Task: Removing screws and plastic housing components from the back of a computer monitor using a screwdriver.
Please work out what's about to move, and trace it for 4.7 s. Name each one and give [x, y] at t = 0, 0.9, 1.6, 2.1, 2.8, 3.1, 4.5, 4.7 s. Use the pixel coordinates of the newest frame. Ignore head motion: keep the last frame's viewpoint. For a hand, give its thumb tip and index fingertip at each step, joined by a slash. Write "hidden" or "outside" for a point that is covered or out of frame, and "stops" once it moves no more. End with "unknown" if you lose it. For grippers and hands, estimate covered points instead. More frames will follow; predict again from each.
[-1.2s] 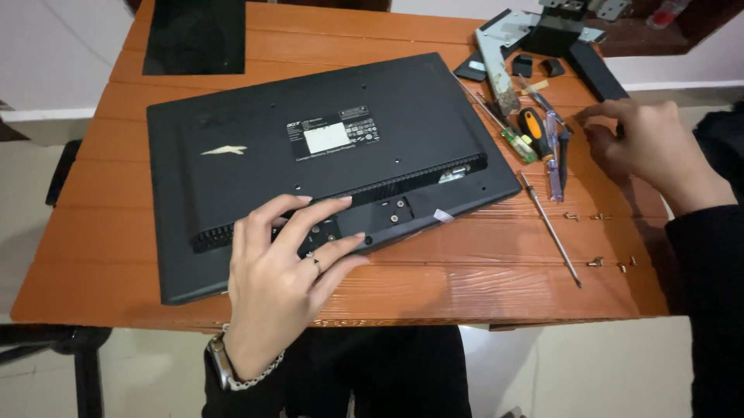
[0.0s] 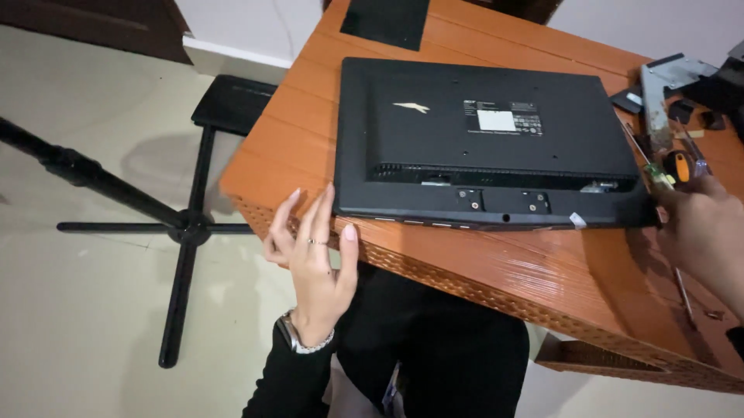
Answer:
black Acer LCD monitor: [488, 142] [466, 163] stops
black-handled screwdriver: hidden hidden [599, 316] [593, 274] [554, 250] [556, 262] [558, 309] [560, 311]
left hand: [348, 226]/[332, 187] [311, 219]/[290, 189] [517, 310]/[531, 299] [425, 225]/[446, 227] [449, 228]/[461, 226] [461, 227]/[467, 224] [448, 243]/[463, 238] [464, 238]/[463, 233]
right hand: [660, 219]/[650, 197] [666, 248]/[641, 226] [532, 308]/[530, 278] [583, 234]/[590, 258] [595, 249]/[601, 288] [630, 275]/[631, 266] [607, 319]/[617, 338] [614, 319]/[617, 328]

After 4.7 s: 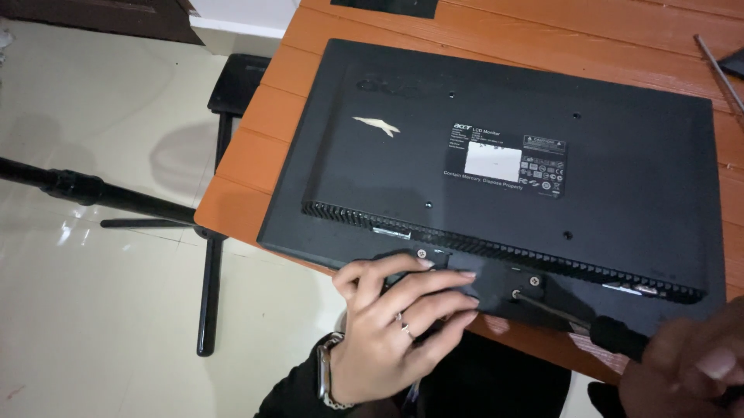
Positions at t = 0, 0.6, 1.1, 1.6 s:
left hand: [473, 307]/[472, 301] [465, 297]/[456, 309] [462, 293]/[453, 323] [440, 316]/[468, 307]
right hand: [694, 359]/[696, 371] [728, 354]/[702, 350] [733, 357]/[736, 339] [729, 356]/[736, 335]

